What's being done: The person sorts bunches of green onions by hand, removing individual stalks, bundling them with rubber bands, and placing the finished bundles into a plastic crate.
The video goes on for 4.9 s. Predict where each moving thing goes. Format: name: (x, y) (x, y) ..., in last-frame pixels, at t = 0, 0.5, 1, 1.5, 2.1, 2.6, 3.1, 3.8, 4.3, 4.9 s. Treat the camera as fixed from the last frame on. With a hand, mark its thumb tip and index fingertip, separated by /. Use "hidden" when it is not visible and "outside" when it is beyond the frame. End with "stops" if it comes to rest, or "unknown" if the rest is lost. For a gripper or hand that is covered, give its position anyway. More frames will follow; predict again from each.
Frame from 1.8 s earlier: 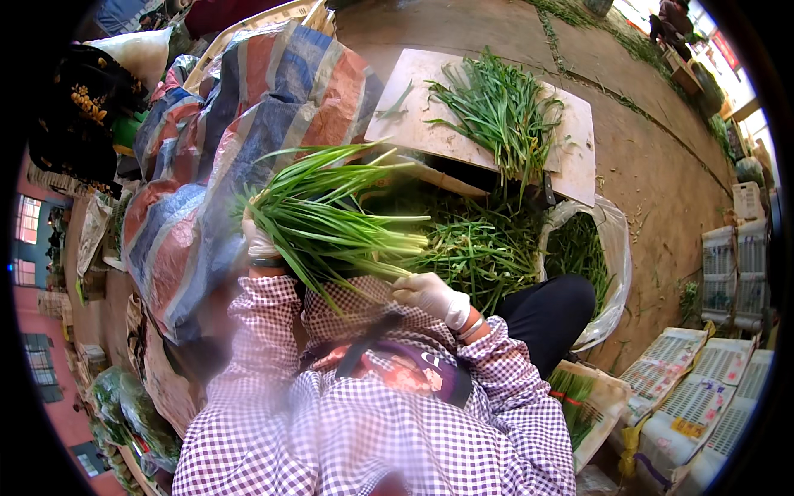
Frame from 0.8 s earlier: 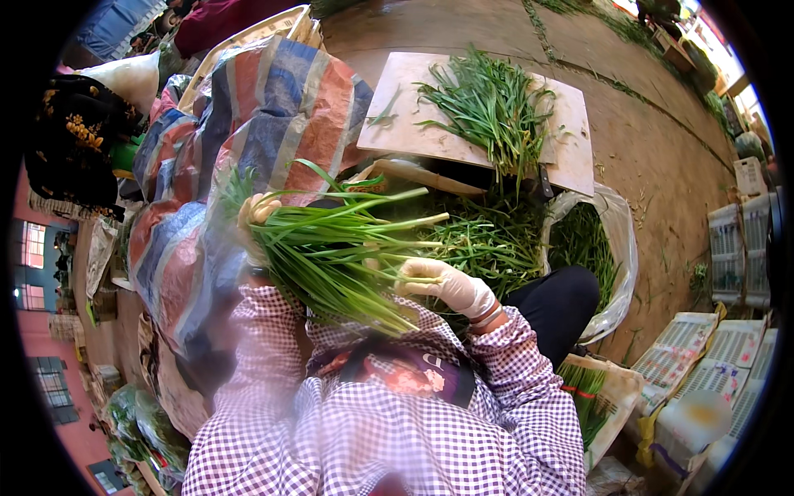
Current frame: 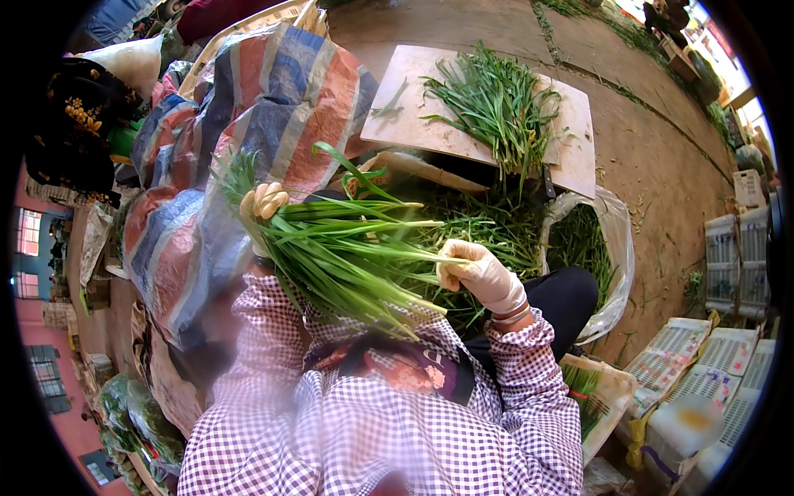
bunch of green onions: (329, 250) (330, 250) (315, 257) (311, 256) (315, 253) (320, 252) (321, 248) (320, 252) (315, 236) (414, 183)
left hand: (252, 195)/(257, 213) (263, 194)/(270, 215) (260, 210)/(261, 220) (244, 212)/(248, 224) (244, 213)/(249, 227) (251, 208)/(254, 221) (251, 205)/(255, 218) (245, 203)/(249, 221) (267, 166)/(267, 181) (427, 102)/(425, 108)
right hand: (442, 262)/(442, 271) (440, 273)/(432, 274) (510, 259)/(506, 253) (363, 288)/(362, 287) (385, 278)/(381, 274) (463, 260)/(466, 258) (397, 225)/(396, 223) (439, 223)/(443, 222) (377, 239)/(355, 245) (400, 220)/(388, 209)

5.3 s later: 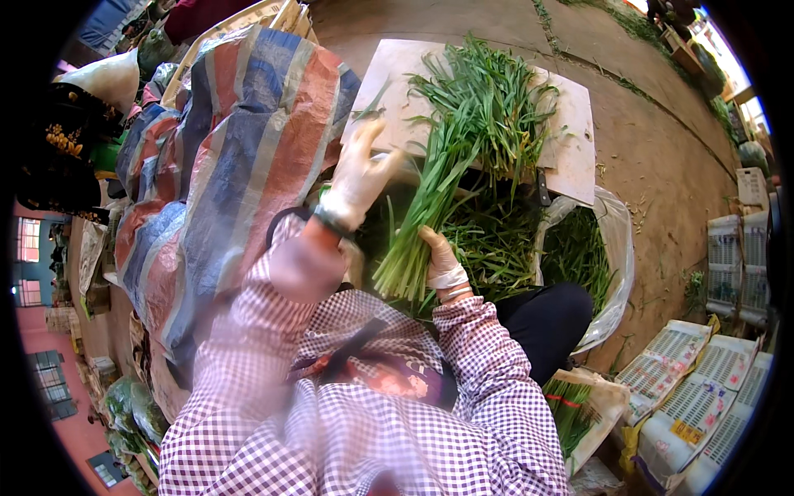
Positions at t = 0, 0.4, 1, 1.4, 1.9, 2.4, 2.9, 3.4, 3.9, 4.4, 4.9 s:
bunch of green onions: (434, 192) (439, 164) (423, 105) (429, 151) (489, 167) (550, 185) (543, 198) (541, 200) (511, 180) stops
left hand: (400, 160)/(382, 134) (431, 263)/(411, 218) (429, 199)/(421, 175) (376, 120)/(369, 110) (307, 100)/(317, 107) (293, 263)/(299, 257) (334, 294)/(331, 287) (335, 297)/(334, 295) (324, 297)/(324, 297) (320, 294)/(318, 295) (299, 300)/(302, 298)
right hand: (421, 229)/(411, 223) (416, 224)/(415, 212) (415, 156)/(416, 154) (477, 165)/(480, 163) (530, 216)/(535, 202) (530, 250)/(540, 228) (532, 262)/(535, 251) (529, 249)/(530, 242) (469, 236)/(470, 231) (454, 226)/(456, 221) (460, 221)/(460, 216)

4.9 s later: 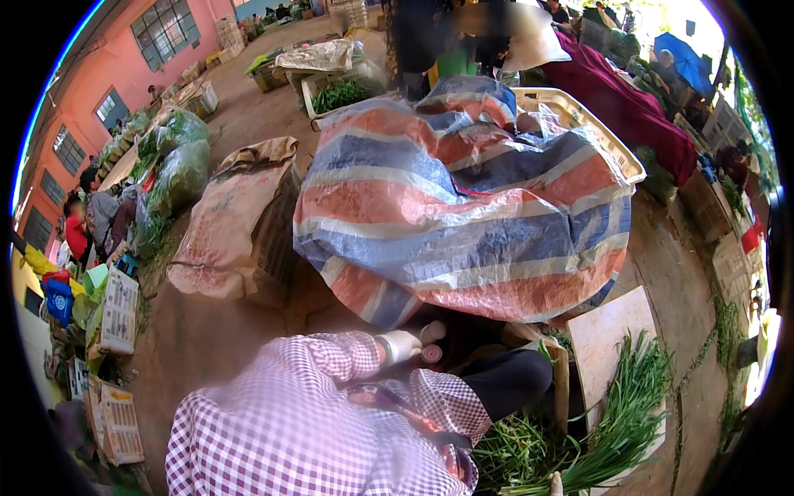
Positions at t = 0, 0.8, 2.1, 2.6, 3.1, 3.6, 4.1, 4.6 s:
bunch of green onions: (602, 459) (589, 455) (595, 311) (600, 324) (598, 315) (588, 313) stops
left hand: (418, 350)/(417, 348) (579, 362)/(581, 366) (573, 364)/(570, 361) (575, 360)/(572, 358) (592, 356)/(609, 343) (582, 362)/(612, 345) stops
right hand: (556, 444)/(557, 441) (557, 459)/(558, 456) (599, 346)/(602, 343) (615, 378)/(624, 374) (608, 372)/(615, 369) (600, 369)/(606, 368) (606, 412)/(604, 412) (608, 376)/(611, 375)

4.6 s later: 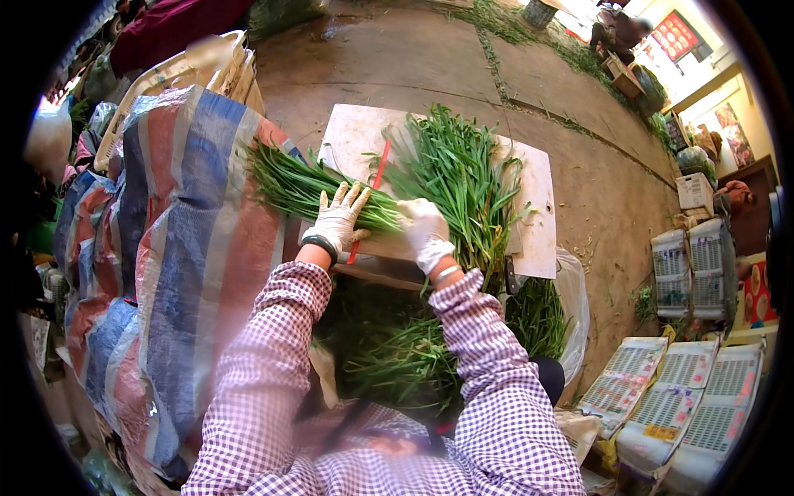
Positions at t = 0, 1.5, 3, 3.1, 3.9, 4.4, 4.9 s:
bunch of green onions: (457, 180) (457, 180) (457, 180) (457, 180) (457, 180) (478, 198) (479, 202)
right hand: (402, 217)/(404, 210) (396, 212)/(400, 206) (452, 242)/(488, 204) (458, 239)/(488, 203) (523, 254)/(524, 252) (501, 255)/(505, 254) (522, 251)/(524, 254)

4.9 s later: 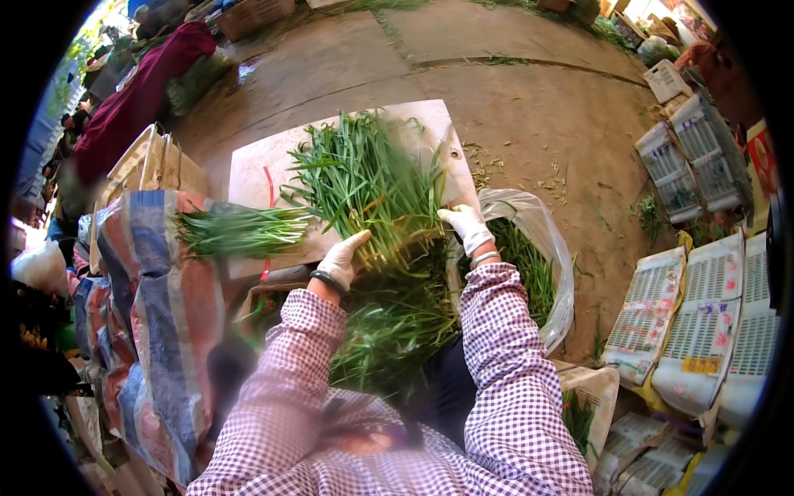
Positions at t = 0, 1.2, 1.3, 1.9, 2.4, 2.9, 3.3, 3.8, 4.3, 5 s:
bunch of green onions: (360, 184) (352, 192) (352, 191) (347, 191) (345, 188) (339, 194) (307, 219) (319, 224) (355, 205) (313, 158)
left hand: (365, 231)/(370, 231) (379, 233)/(376, 235) (380, 233)/(377, 235) (353, 241)/(360, 244) (357, 234)/(365, 241) (346, 237)/(352, 242) (302, 292)/(319, 288) (343, 311)/(349, 302) (368, 324)/(364, 291) (328, 191)/(316, 169)
right hand: (437, 211)/(447, 213) (400, 231)/(409, 229) (395, 240)/(403, 235) (386, 247)/(393, 247) (368, 248)/(372, 247) (397, 226)/(406, 187) (409, 212)/(433, 179) (344, 282)/(334, 255) (328, 267)/(326, 248) (293, 211)/(293, 162)

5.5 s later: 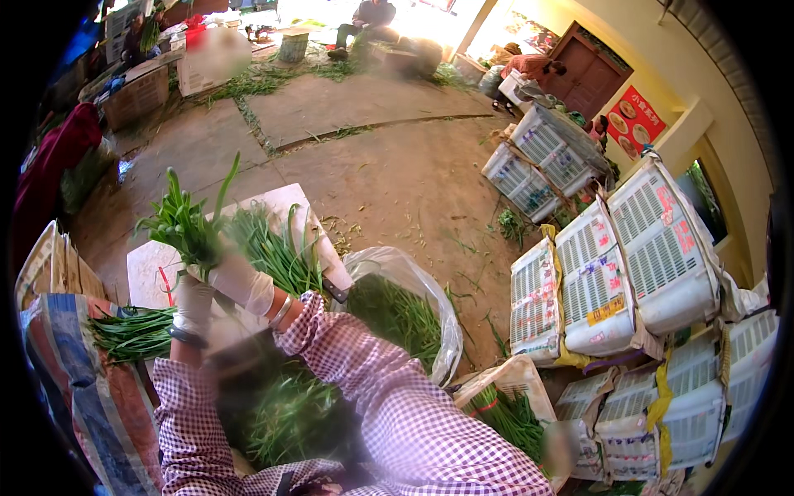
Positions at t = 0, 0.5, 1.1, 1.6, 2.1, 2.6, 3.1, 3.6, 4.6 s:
bunch of green onions: (196, 242) (216, 245) (244, 241) (301, 287) (319, 308) (329, 311) (339, 309) (338, 321) (337, 310)
left hand: (211, 269)/(209, 255) (243, 282)/(236, 261) (212, 354)/(203, 339) (212, 375)/(231, 368) (271, 399)/(281, 389) (272, 397)/(260, 365) (266, 396)/(273, 381) (282, 391)/(283, 378) (298, 388)/(283, 386)
right hand: (190, 275)/(191, 234) (201, 267)/(201, 258) (226, 246)/(225, 236) (333, 216)/(323, 218) (350, 233)/(342, 233) (365, 240)/(358, 254) (382, 248)/(374, 258) (378, 255)/(371, 267) (373, 255)/(367, 265)

